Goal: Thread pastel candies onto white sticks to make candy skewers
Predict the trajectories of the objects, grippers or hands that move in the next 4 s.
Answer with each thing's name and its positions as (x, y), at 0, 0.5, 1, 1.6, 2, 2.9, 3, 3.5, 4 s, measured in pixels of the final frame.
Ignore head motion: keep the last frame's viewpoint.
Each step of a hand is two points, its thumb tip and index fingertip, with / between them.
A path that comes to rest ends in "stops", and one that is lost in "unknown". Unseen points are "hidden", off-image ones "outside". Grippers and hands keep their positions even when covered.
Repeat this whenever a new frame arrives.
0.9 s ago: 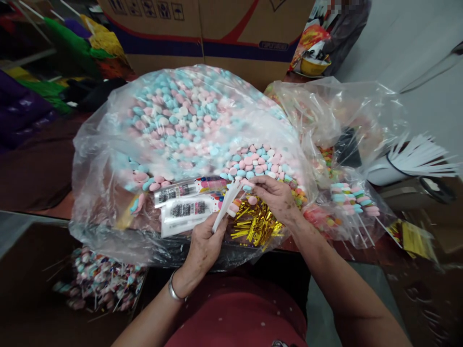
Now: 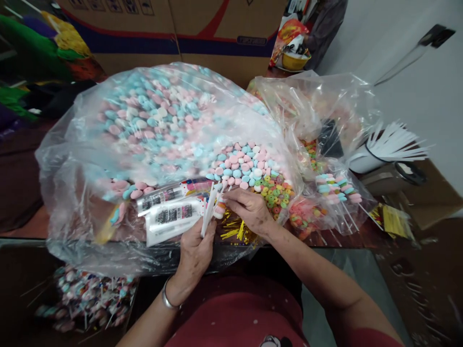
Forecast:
bundle of white sticks: (210, 208) (208, 206) (206, 207) (206, 207) (206, 207) (208, 207) (209, 209) (232, 217) (232, 215)
candy skewer on white stick: (220, 207) (223, 205) (223, 205) (222, 206) (222, 206) (223, 207) (224, 207) (244, 211) (243, 211)
pastel blue candy: (222, 200) (225, 200) (225, 200) (226, 200) (225, 200) (227, 201) (228, 201) (247, 210) (247, 209)
green gummy ring: hidden hidden hidden hidden hidden hidden (273, 191) (259, 194) (255, 195)
left hand: (215, 221)/(218, 223) (216, 220)/(217, 228) (217, 220)/(214, 233) (216, 222)/(213, 234) (216, 222)/(212, 235) (217, 222)/(214, 236) (219, 224)/(215, 238) (230, 229)/(237, 236) (231, 227)/(238, 230)
right hand: (224, 200)/(217, 199) (267, 189)/(264, 195) (284, 187)/(283, 192) (271, 196)/(271, 203) (274, 199)/(269, 202) (273, 203)/(270, 201) (272, 202)/(268, 200) (260, 200)/(258, 191) (258, 201)/(252, 196)

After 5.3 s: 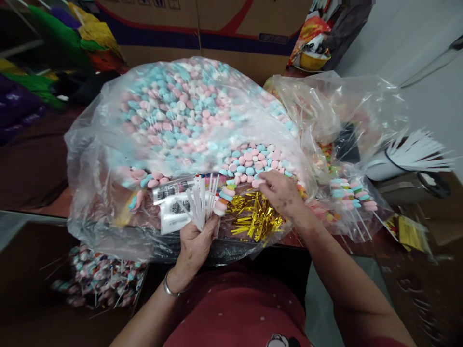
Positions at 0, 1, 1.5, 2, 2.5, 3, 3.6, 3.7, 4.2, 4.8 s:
bundle of white sticks: (202, 203) (203, 203) (206, 202) (224, 203) (223, 202) (220, 201) (219, 200) (220, 201) (215, 199) (227, 206)
candy skewer on white stick: (224, 199) (225, 199) (227, 199) (237, 201) (237, 200) (235, 197) (232, 196) (234, 197) (244, 194) (300, 201)
pastel blue candy: (225, 197) (226, 196) (228, 197) (239, 200) (238, 199) (235, 197) (233, 198) (235, 199) (242, 195) (291, 202)
green gummy ring: (230, 184) (231, 184) (233, 187) (244, 193) (244, 191) (239, 190) (236, 190) (238, 191) (246, 187) (294, 192)
pastel pink candy: hidden hidden (252, 189) (254, 183) (250, 183) (242, 186) (238, 186) (241, 184) (248, 181) (298, 181)
left hand: (217, 215)/(211, 232) (218, 215)/(211, 233) (219, 216)/(213, 233) (227, 218)/(225, 232) (226, 218)/(222, 233) (225, 216)/(225, 226) (226, 211)/(226, 227) (227, 211)/(224, 229) (235, 214)/(233, 230) (248, 218)/(243, 218)
right hand: (262, 184)/(255, 181) (258, 185)/(255, 186) (252, 194)/(247, 195) (254, 183)/(257, 179) (248, 186)/(246, 179) (243, 188)/(238, 179) (242, 192)/(233, 179) (244, 192)/(236, 174) (248, 204)/(248, 180) (292, 207)/(286, 185)

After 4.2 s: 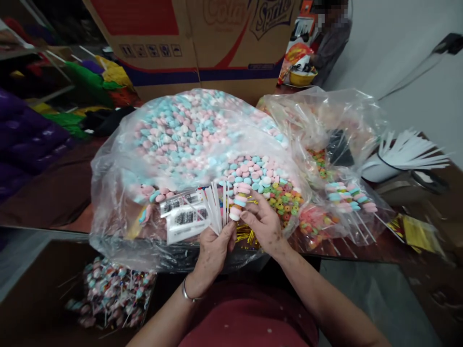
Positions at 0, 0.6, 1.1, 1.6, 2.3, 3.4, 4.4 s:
bundle of white sticks: (215, 208) (226, 214) (221, 207) (207, 205) (203, 205) (206, 205) (206, 209)
candy skewer on white stick: (239, 201) (282, 204) (369, 201) (364, 201) (358, 201) stops
pastel blue candy: (239, 203) (281, 206) hidden hidden hidden hidden hidden
green gummy ring: (242, 196) (283, 196) hidden hidden hidden hidden hidden
pastel pink candy: (243, 190) (286, 186) hidden hidden hidden hidden hidden
left hand: (233, 221)/(233, 237) (246, 225)/(242, 226) (243, 221)/(240, 223) (230, 216)/(228, 216) (226, 215)/(224, 221) (226, 215)/(225, 233) (228, 221)/(230, 222)
right hand: (243, 210)/(244, 189) (281, 210)/(277, 191) (372, 203)/(366, 195) (311, 189)/(304, 180) (235, 196)/(229, 197) (246, 197)/(238, 198) (227, 210)/(230, 208)

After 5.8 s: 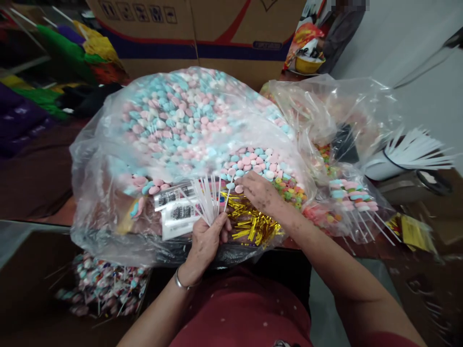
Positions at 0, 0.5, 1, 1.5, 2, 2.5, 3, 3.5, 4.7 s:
bundle of white sticks: (208, 200) (209, 201) (210, 201) (210, 202) (211, 202) (222, 202) (228, 200) (226, 200) (224, 200)
candy skewer on white stick: (228, 196) (230, 197) (230, 196) (231, 196) (231, 198) (240, 197) (244, 196) (242, 196) (237, 202)
pastel pink candy: hidden hidden (241, 182) (241, 182) (240, 182) (255, 180) (256, 177) (251, 182) (236, 205)
right hand: (242, 187)/(234, 186) (256, 189)/(252, 192) (249, 187)/(245, 188) (248, 189)/(244, 191) (244, 191)/(240, 191) (254, 180)/(259, 177) (256, 178)/(259, 173) (251, 182)/(249, 178) (283, 182)/(276, 180)

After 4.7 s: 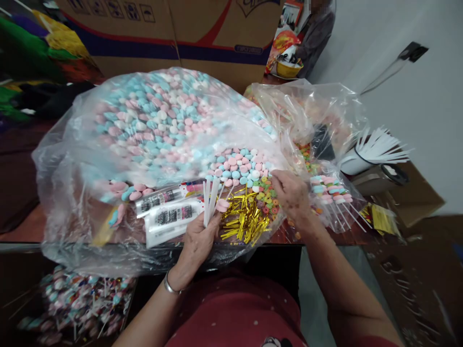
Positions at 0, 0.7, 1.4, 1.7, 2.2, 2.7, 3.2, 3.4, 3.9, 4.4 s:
bundle of white sticks: (211, 200) (209, 203) (208, 202) (211, 202) (220, 202) (221, 202) (220, 201) (220, 201) (215, 202) (214, 201)
green gummy ring: hidden hidden hidden (255, 178) (245, 181) (240, 184) (240, 186) (239, 188) hidden hidden
right hand: (268, 180)/(261, 178) (267, 188)/(264, 190) (255, 185)/(253, 187) (257, 183)/(251, 183) (245, 181)/(248, 178) (242, 185)/(241, 182) (244, 187)/(236, 182) (245, 188)/(235, 183) (253, 180)/(246, 175) (263, 169)/(258, 165)

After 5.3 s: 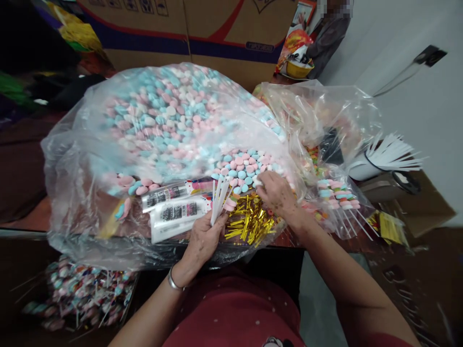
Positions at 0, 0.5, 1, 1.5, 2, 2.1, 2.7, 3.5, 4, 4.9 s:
pastel blue candy: hidden hidden hidden hidden hidden hidden (252, 179) (249, 180) (240, 184) (231, 193)
left hand: (226, 215)/(222, 229) (224, 215)/(220, 229) (224, 215)/(220, 229) (224, 214)/(220, 228) (226, 211)/(224, 226) (225, 211)/(224, 225) (229, 213)/(231, 223) (229, 214)/(230, 224) (227, 214)/(225, 225) (226, 212)/(220, 228)
right hand: (259, 185)/(255, 186) (245, 188)/(243, 187) (249, 190)/(247, 194) (250, 189)/(247, 191) (253, 191)/(250, 191) (253, 191)/(250, 190) (252, 180)/(254, 178) (249, 184)/(244, 176) (245, 188)/(235, 180) (270, 185)/(264, 184)

